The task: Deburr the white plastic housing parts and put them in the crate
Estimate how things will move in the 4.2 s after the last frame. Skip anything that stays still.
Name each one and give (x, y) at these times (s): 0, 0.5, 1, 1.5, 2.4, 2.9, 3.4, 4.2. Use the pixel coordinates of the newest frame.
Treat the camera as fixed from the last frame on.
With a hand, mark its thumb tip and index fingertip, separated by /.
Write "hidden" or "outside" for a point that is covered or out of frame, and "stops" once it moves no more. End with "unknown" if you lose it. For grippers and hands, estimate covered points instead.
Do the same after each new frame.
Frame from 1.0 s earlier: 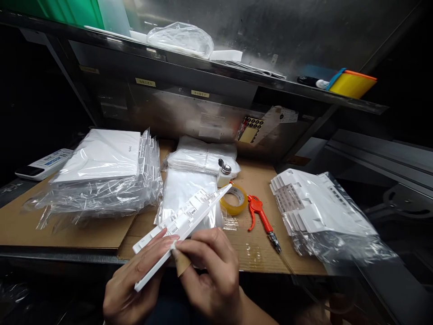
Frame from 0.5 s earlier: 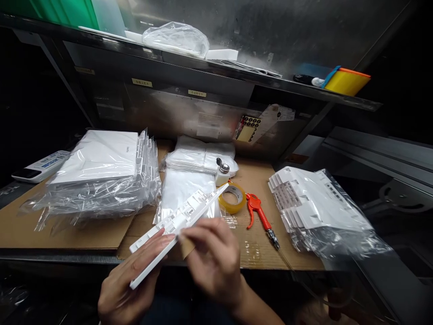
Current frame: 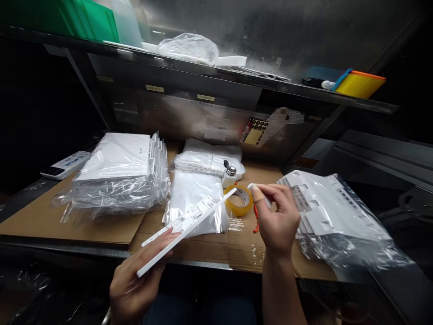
white plastic housing: (188, 224) (191, 220) (194, 216) (199, 218) (170, 217) (171, 224) (187, 242) (190, 239)
small white wipe: (253, 188) (159, 264) (237, 219) (198, 260) (251, 223) (244, 218) (245, 196) (238, 190)
left hand: (169, 255)/(173, 241) (174, 259)/(181, 241) (167, 239)/(145, 199) (171, 205)/(182, 197) (126, 206)/(149, 193) (127, 217)/(144, 199) (141, 225)/(153, 208) (170, 231)/(158, 207)
right hand: (255, 189)/(254, 186) (175, 256)/(172, 252) (237, 220)/(232, 217) (201, 267)/(195, 258) (256, 229)/(252, 223) (253, 223)/(247, 218) (254, 197)/(249, 194) (233, 188)/(235, 186)

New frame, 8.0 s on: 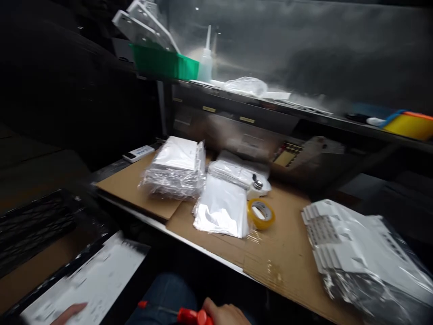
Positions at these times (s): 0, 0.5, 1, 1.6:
white plastic housing: hidden hidden (232, 260) (298, 272)
red air blow gun: hidden (289, 253) (298, 240) hidden

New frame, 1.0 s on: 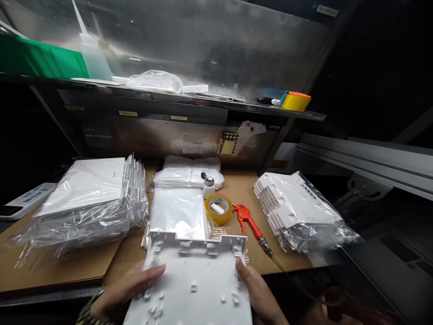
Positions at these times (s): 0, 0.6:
white plastic housing: (193, 282) (257, 249)
left hand: (169, 249)/(177, 255) (185, 240)/(183, 241)
right hand: (238, 257)/(222, 260) (295, 254)/(280, 245)

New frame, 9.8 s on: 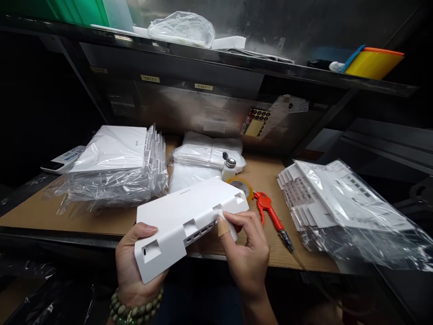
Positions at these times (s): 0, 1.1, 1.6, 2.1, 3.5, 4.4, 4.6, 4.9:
white plastic housing: (188, 221) (188, 215) (184, 208) (193, 220) hidden (193, 217) (208, 206) (191, 223)
small white wipe: (226, 224) (185, 240) (211, 219) (257, 209) (275, 209) (238, 209) (243, 224) (235, 236)
left hand: (159, 228)/(158, 204) (166, 223)/(169, 199) (151, 210)/(156, 195) (104, 224)/(153, 198) unknown
right hand: (224, 221)/(224, 216) (192, 236)/(189, 233) (212, 228)/(212, 221) (258, 208)/(248, 201) (275, 215)/(276, 207) (242, 213)/(235, 209) (246, 226)/(240, 219) (238, 240)/(229, 233)

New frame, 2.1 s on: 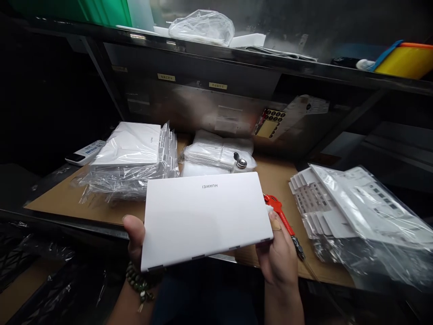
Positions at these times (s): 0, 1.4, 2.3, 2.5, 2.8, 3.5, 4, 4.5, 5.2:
white plastic housing: (205, 218) hidden (206, 216) (221, 205) (203, 221) (191, 218) (194, 210) (196, 208) (180, 218)
small white wipe: (270, 212) (290, 214) (252, 212) (257, 227) (248, 239) (243, 162) (170, 248) (166, 260) (250, 222)
right hand: (272, 212)/(260, 204) (289, 220)/(290, 213) (256, 216)/(248, 211) (261, 230)/(254, 222) (251, 243)/(241, 235) (245, 160)/(242, 163) (182, 246)/(177, 236) (184, 259)/(174, 249) (258, 225)/(253, 217)

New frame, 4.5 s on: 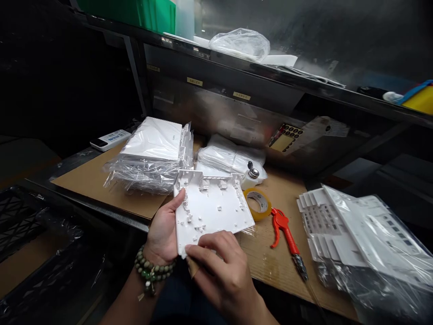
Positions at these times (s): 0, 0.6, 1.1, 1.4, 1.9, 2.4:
white plastic housing: (211, 209) (194, 216) (184, 215) (190, 221) (204, 236) (206, 240)
small white wipe: (185, 254) (262, 232) (268, 223) (270, 201) (267, 205) (217, 192)
left hand: (188, 191)/(209, 186) (164, 190)/(190, 187) (154, 197)/(172, 191) unknown
right hand: (200, 256)/(193, 245) (269, 236)/(266, 228) (272, 231)/(267, 224) (278, 209)/(274, 202) (269, 207)/(265, 202) (225, 196)/(221, 189)

